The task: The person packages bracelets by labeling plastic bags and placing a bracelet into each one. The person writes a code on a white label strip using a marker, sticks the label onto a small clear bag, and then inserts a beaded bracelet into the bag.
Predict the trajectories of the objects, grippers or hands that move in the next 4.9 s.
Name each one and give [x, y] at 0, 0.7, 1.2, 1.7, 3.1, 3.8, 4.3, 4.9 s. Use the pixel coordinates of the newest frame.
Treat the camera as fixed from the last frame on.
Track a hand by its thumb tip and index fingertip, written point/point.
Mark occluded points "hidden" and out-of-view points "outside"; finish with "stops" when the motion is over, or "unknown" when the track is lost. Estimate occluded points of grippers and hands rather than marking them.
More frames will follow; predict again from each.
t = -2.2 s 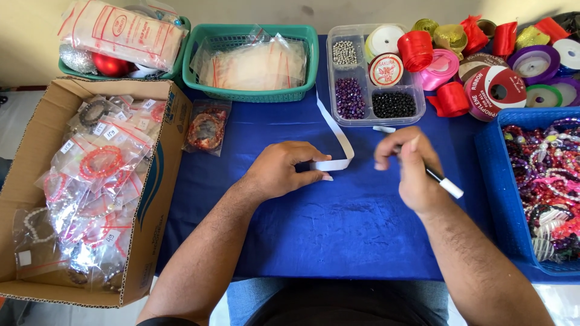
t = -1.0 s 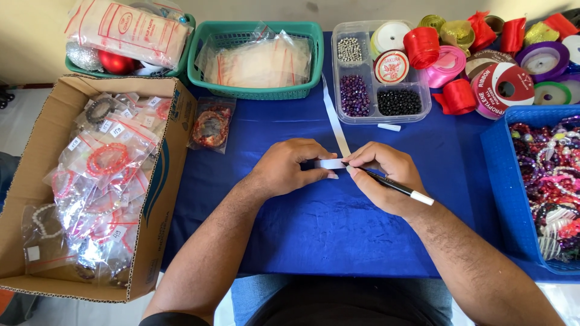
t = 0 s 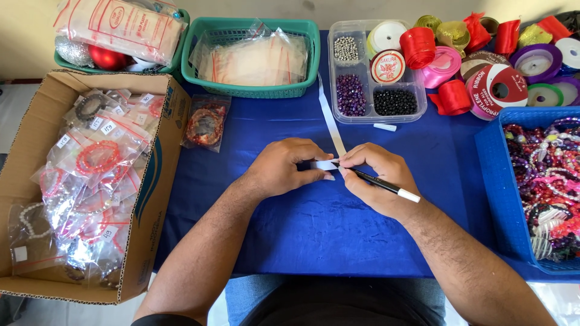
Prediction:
black marker with white end: [377, 182] [377, 181] [378, 182] [380, 181] [416, 140] stops
white label roll with trailing strip: [315, 165] [315, 164] [315, 164] [315, 164] [315, 162] [319, 159] [325, 154] [303, 124]
small white label sticker: [330, 164] [330, 164] [330, 163] [332, 163] [328, 159] [335, 155] [337, 149] [352, 135]
left hand: [327, 179]/[328, 159] [326, 179]/[329, 159] [327, 179]/[330, 157] [327, 179]/[328, 159] [327, 177]/[326, 152] [326, 170]/[334, 149] [328, 166]/[334, 141] [310, 141]/[311, 122]
right hand: [345, 174]/[347, 166] [346, 171]/[350, 165] [345, 172]/[349, 166] [349, 169]/[352, 166] [426, 147]/[425, 125] [333, 163]/[343, 145] [338, 156]/[344, 146] [352, 147]/[358, 136]

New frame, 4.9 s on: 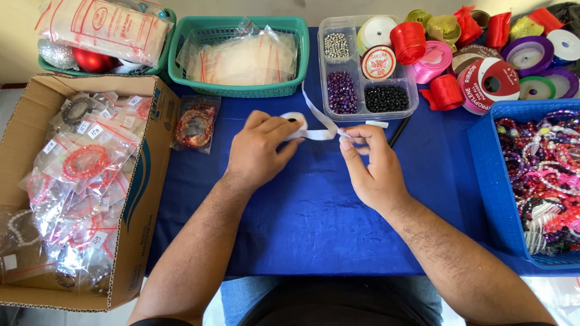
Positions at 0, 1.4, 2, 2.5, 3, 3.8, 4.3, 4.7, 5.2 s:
small white label sticker: [343, 134] [337, 136] [329, 164] [325, 162] [322, 159] [323, 156] [322, 154] [323, 157] [325, 158]
clear bag of red bracelets with yellow charm: [195, 126] [208, 112] [293, 169] [315, 179] [315, 178] [314, 176] [314, 173] [313, 175] [314, 178]
left hand: [300, 141]/[301, 122] [229, 121]/[212, 111] [289, 144]/[294, 148] [312, 162]/[320, 161] [310, 155]/[312, 158] [310, 157]/[315, 156] [318, 162]/[322, 158] [315, 164]/[319, 162] [317, 162]/[319, 164]
right hand: [343, 146]/[349, 135] [339, 152]/[344, 139] [339, 165]/[343, 159] [335, 158]/[329, 159] [332, 156]/[327, 155] [327, 158]/[331, 154] [330, 158]/[335, 135] [332, 155]/[326, 149] [333, 156]/[331, 160]

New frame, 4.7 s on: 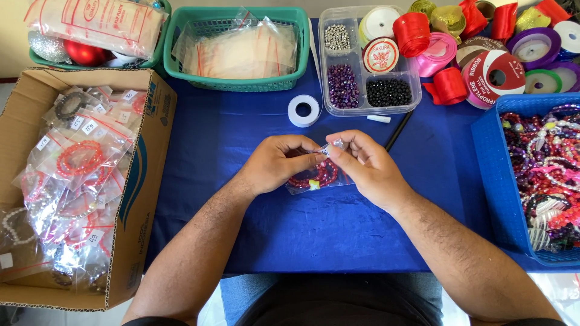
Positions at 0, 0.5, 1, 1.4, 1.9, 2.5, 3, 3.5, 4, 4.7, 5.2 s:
clear bag of red bracelets with yellow charm: [316, 170] [317, 174] [316, 176] [316, 177] [182, 58] [109, 149] [112, 143] stops
left hand: [318, 158]/[322, 157] [319, 157]/[321, 158] [319, 155]/[320, 159] [319, 155]/[321, 161] [169, 18]/[177, 23] [107, 121]/[98, 123] [188, 52]/[198, 39] [317, 161]/[299, 161] [311, 163]/[293, 166] [310, 162]/[291, 165] [312, 162]/[300, 155]
right hand: [334, 150]/[328, 143] [336, 150]/[333, 155] [333, 153]/[330, 154] [334, 153]/[332, 154] [349, 148]/[351, 141] [343, 154]/[346, 147] [338, 154]/[343, 148] [338, 147]/[342, 146] [557, 134]/[565, 124] outside outside

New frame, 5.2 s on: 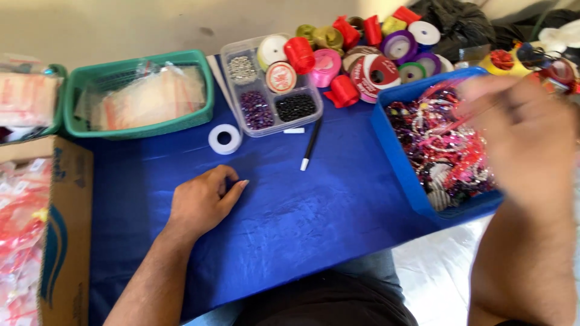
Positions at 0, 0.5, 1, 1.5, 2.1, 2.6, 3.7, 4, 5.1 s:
black marker with white end: [311, 144] [311, 144] [311, 144] [309, 149] [254, 178] [229, 167] [232, 165] [229, 173] [237, 174]
white marker cap: [294, 130] [294, 130] [294, 130] [294, 130] [294, 130] [285, 133] [301, 124] [289, 127] [269, 156]
red beaded bracelet: [446, 104] [249, 193] stops
left hand: [244, 185]/[232, 182] [242, 186]/[240, 172] [246, 189]/[240, 181] [246, 189]/[240, 181] [254, 200]/[248, 180] [239, 182]/[237, 172] [238, 180]/[238, 170] [236, 182]/[241, 172] [230, 185]/[240, 181]
right hand: [470, 92]/[469, 90] [248, 179]/[251, 181] [289, 144]/[295, 143] [310, 140]/[326, 147] [257, 168]/[267, 172] [276, 144]/[282, 139] [295, 135]/[291, 122] [296, 127]/[291, 120] [274, 156]/[266, 153]

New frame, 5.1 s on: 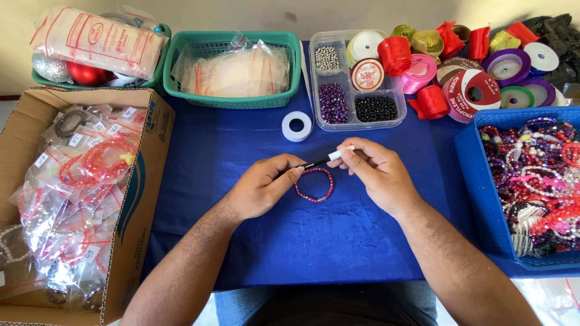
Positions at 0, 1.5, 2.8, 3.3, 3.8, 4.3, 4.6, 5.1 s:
black marker with white end: [313, 164] [359, 133] [371, 130] stops
white marker cap: [341, 152] [336, 132] [342, 131] stops
small clear zip bag: hidden hidden [252, 79] [312, 123] [312, 175] [299, 179] [298, 193] [302, 181]
left hand: [299, 172]/[307, 170] [291, 152]/[286, 144] [249, 87]/[239, 86] [287, 119]/[293, 116] [306, 180]/[311, 167] [300, 179]/[304, 170] [306, 183]/[305, 172] [302, 173]/[309, 173]
right hand: [347, 154]/[338, 149] [352, 139]/[353, 132] [333, 169]/[335, 164] [341, 155]/[333, 145] [323, 176]/[316, 181] [323, 177]/[320, 175] [320, 174]/[324, 179] [326, 173]/[325, 178]

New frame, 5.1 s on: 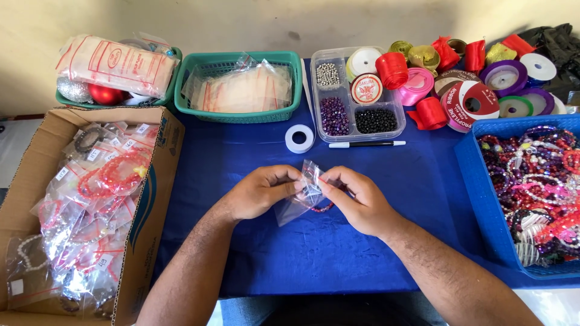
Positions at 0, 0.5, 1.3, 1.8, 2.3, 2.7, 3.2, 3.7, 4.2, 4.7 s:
red beaded bracelet: [317, 197] [317, 197] [314, 189] [314, 181] [306, 179] [299, 183] [305, 193] [301, 203] [300, 204] [311, 214]
small clear zip bag: [301, 195] [303, 206] [282, 187] [287, 193] [298, 196] [300, 191] [311, 185] [305, 195] [304, 197] [313, 206]
left hand: [301, 187]/[308, 187] [306, 201]/[316, 184] [297, 190]/[292, 166] [302, 200]/[300, 174] [311, 203]/[305, 177] [311, 199]/[305, 167] [308, 198]/[312, 167] [300, 169]/[308, 171] [301, 170]/[306, 173] [309, 178]/[313, 180]
right hand: [323, 186]/[323, 191] [318, 194]/[333, 192] [324, 201]/[330, 188] [329, 189]/[334, 180] [327, 185]/[323, 171] [322, 191]/[320, 176] [338, 173]/[333, 158] [331, 175]/[328, 172] [331, 178]/[332, 181] [323, 181]/[325, 183]

